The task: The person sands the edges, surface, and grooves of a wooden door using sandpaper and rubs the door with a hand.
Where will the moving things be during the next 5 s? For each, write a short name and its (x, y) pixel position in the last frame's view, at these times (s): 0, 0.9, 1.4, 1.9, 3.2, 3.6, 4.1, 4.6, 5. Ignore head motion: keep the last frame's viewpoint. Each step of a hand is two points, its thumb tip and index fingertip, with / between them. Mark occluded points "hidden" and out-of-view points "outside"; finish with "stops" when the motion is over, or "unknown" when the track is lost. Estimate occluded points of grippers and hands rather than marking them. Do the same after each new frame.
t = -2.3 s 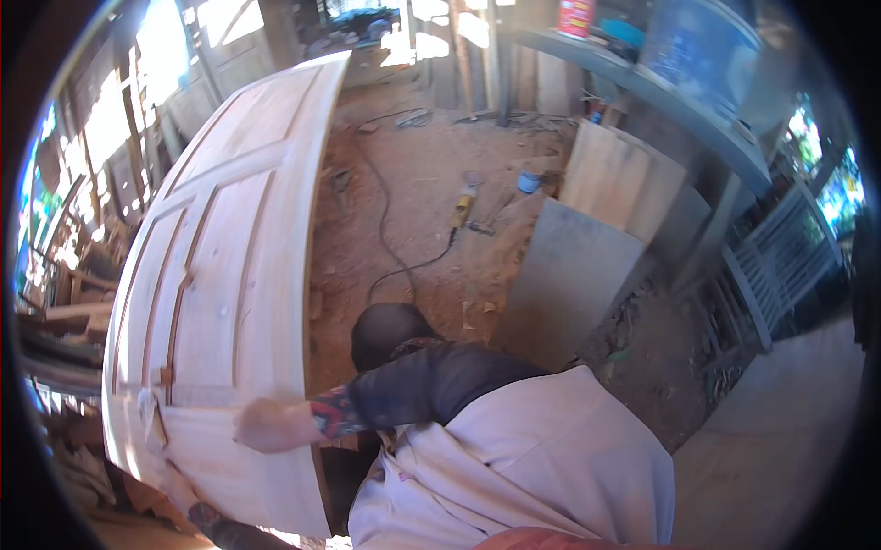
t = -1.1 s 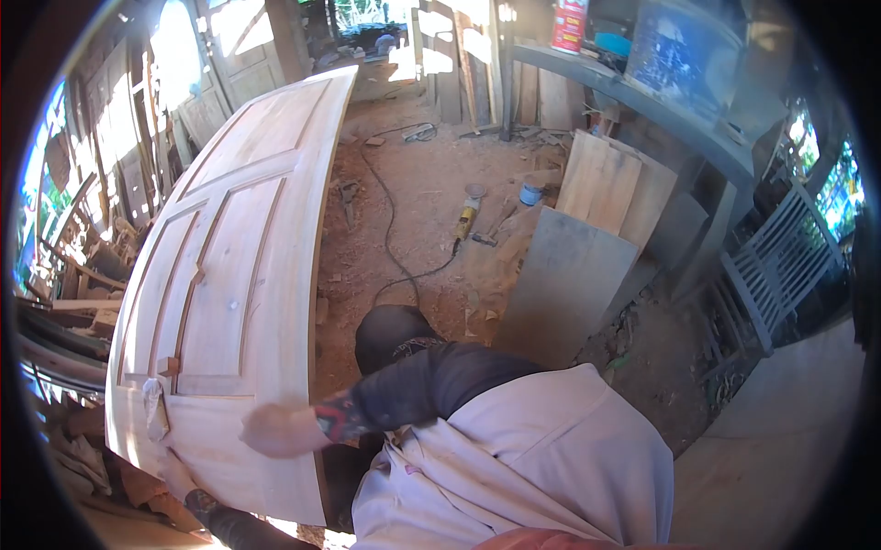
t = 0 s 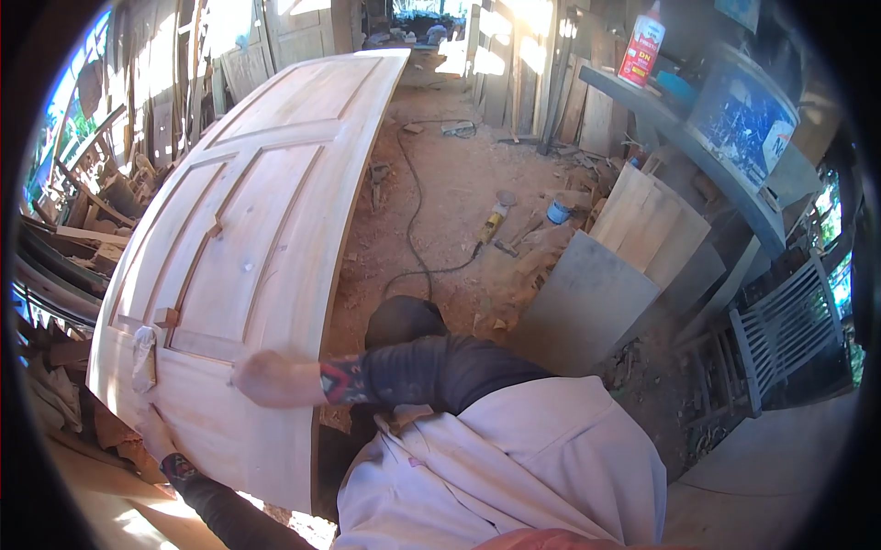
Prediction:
folded gray sandpaper: (234, 373) (242, 430) (237, 405) (230, 376) (248, 375) (256, 415) (255, 356) (240, 423) (232, 376)
right hand: (254, 387)/(249, 381) (259, 430)/(255, 425) (255, 412)/(256, 407) (251, 401)/(248, 397) (268, 386)/(263, 376) (265, 423)/(262, 414) (268, 374)/(264, 368) (254, 422)/(251, 416) (255, 396)/(247, 390)

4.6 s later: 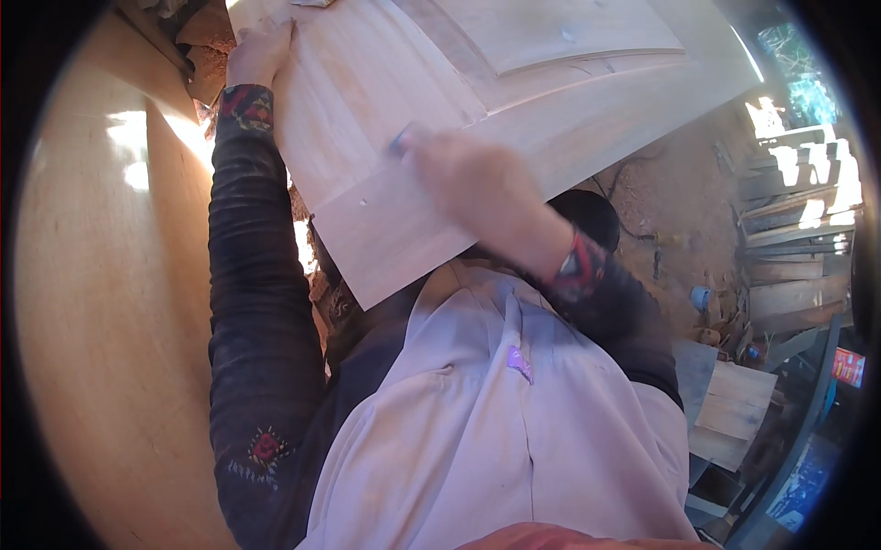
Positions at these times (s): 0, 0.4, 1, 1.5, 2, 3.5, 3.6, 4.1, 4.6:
folded gray sandpaper: (403, 140) (456, 91) (542, 85) (576, 60) (436, 34) (451, 32) (462, 7) (451, 31) (436, 28)
left hand: (291, 23)/(241, 38) (291, 23)/(242, 38) (294, 23)/(246, 26) outside outside outside outside outside outside
right hand: (426, 160)/(426, 148) (455, 136)/(451, 120) (552, 95)/(549, 86) (570, 39)/(576, 49) (424, 20)/(436, 25) (450, 0)/outside outside (446, 8)/(442, 7) (425, 7)/(432, 5)

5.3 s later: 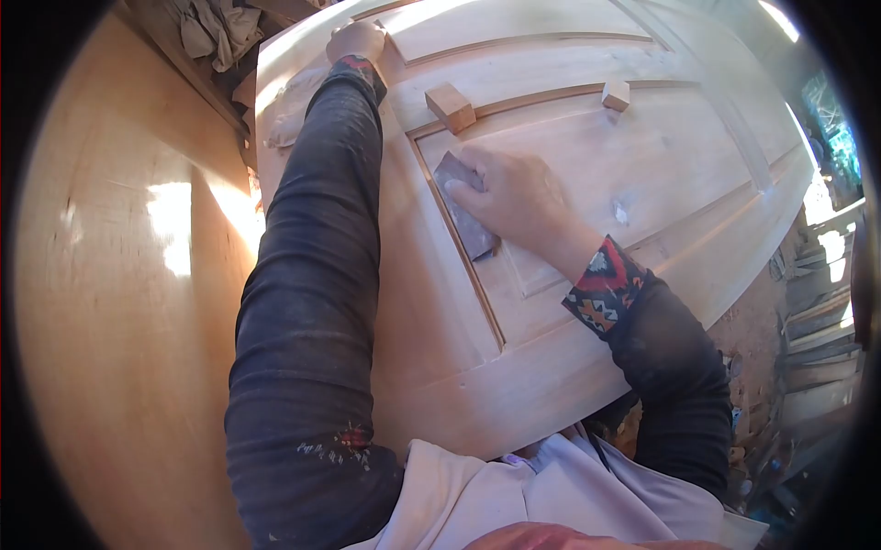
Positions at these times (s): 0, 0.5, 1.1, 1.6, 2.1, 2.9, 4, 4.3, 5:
folded gray sandpaper: (465, 208) (462, 206) (461, 206) (464, 205) (468, 197) (475, 194) (398, 150) (425, 210) (400, 140)
left hand: (380, 38)/(375, 32) (376, 26)/(374, 26) (376, 28)/(372, 28) outside (189, 138)/(177, 130) (358, 99)/(369, 94) (373, 110)/(371, 96) (367, 103)/(369, 88) (376, 113)/(380, 99)
right hand: (455, 184)/(468, 175) (454, 182)/(463, 170) (454, 182)/(464, 175) (455, 183)/(468, 174) (459, 172)/(462, 158) (470, 164)/(477, 162) (412, 183)/(414, 188) (436, 231)/(441, 228) (418, 171)/(425, 170)

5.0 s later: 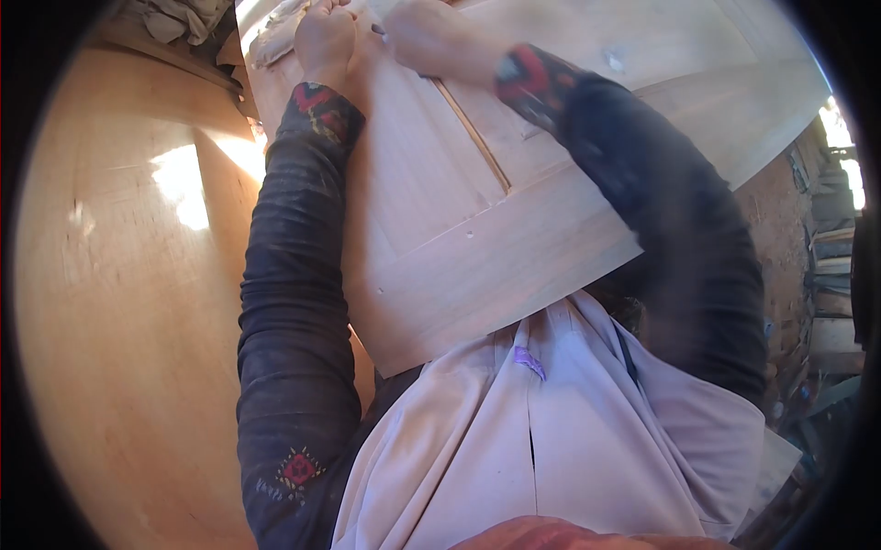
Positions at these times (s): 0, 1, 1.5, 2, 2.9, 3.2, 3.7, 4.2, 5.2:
folded gray sandpaper: (379, 30) (510, 35) (554, 50) (542, 42) (517, 77) (536, 104) (524, 95) (489, 60) (479, 56)
left hand: (351, 14)/(353, 4) (409, 63)/(396, 29) (504, 294)/(500, 202) (527, 312)/(519, 219) (597, 304)/(608, 287) (595, 288)/(600, 281) (591, 284)/(594, 280) (595, 284)/(596, 279) (591, 285)/(603, 279)
right hand: (402, 54)/(409, 52) (492, 9)/(502, 11) (502, 19)/(513, 28) (501, 14)/(511, 16) (483, 52)/(486, 44) (491, 81)/(496, 72) (482, 77)/(492, 66) (459, 55)/(477, 48) (456, 40)/(474, 32)

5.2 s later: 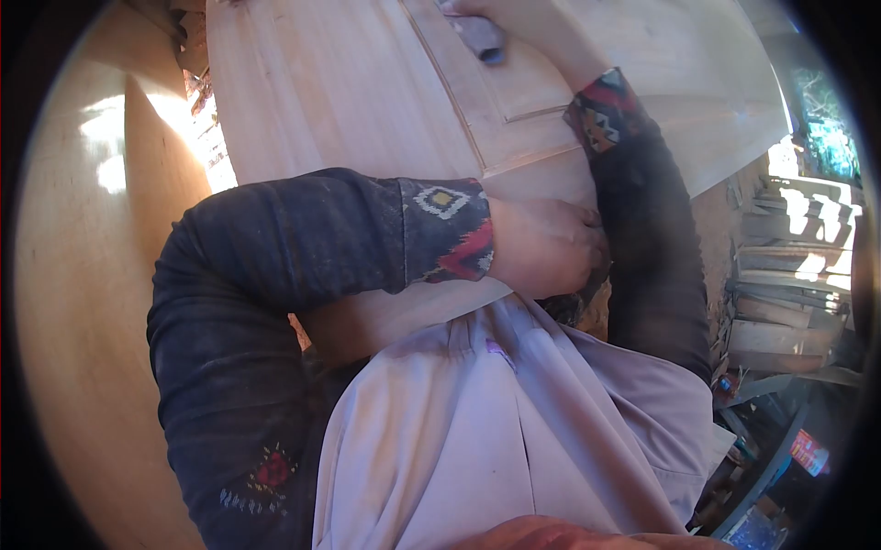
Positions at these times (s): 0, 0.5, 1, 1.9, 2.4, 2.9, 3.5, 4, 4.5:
folded gray sandpaper: (476, 30) (491, 37) (560, 98) (561, 104) (570, 100) (576, 97) (571, 98) (549, 110) (570, 99)
right hand: (460, 8)/(479, 6) (471, 41)/(474, 34) (557, 76)/(545, 75) (578, 70)/(560, 83) (559, 75)/(547, 84) (541, 81)/(545, 91) (542, 80)/(540, 82) (552, 82)/(538, 88) (550, 87)/(550, 95)

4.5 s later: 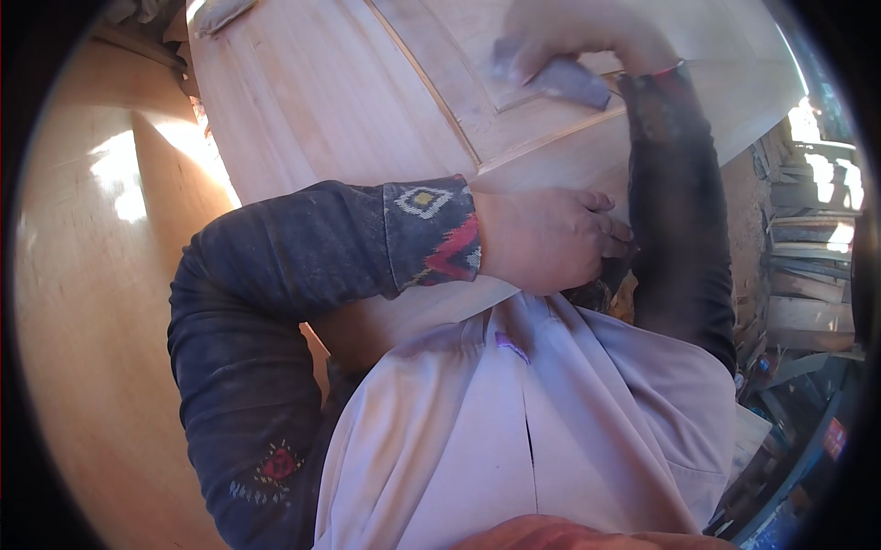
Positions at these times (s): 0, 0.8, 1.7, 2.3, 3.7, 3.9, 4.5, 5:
folded gray sandpaper: (553, 76) (556, 76) (538, 91) (535, 93) (522, 10) (504, 40) outside (648, 5)
left hand: (574, 273)/(587, 268) (572, 274)/(585, 268) (575, 275)/(586, 271) (574, 273)/(587, 268) (576, 195)/(530, 82) (574, 202)/(532, 92) (578, 192)/(540, 98) (521, 71)/outside
right hand: (528, 66)/(532, 75) (529, 60)/(537, 78) (520, 62)/(516, 62) (528, 62)/(515, 64) outside (475, 23)/(487, 15) outside outside

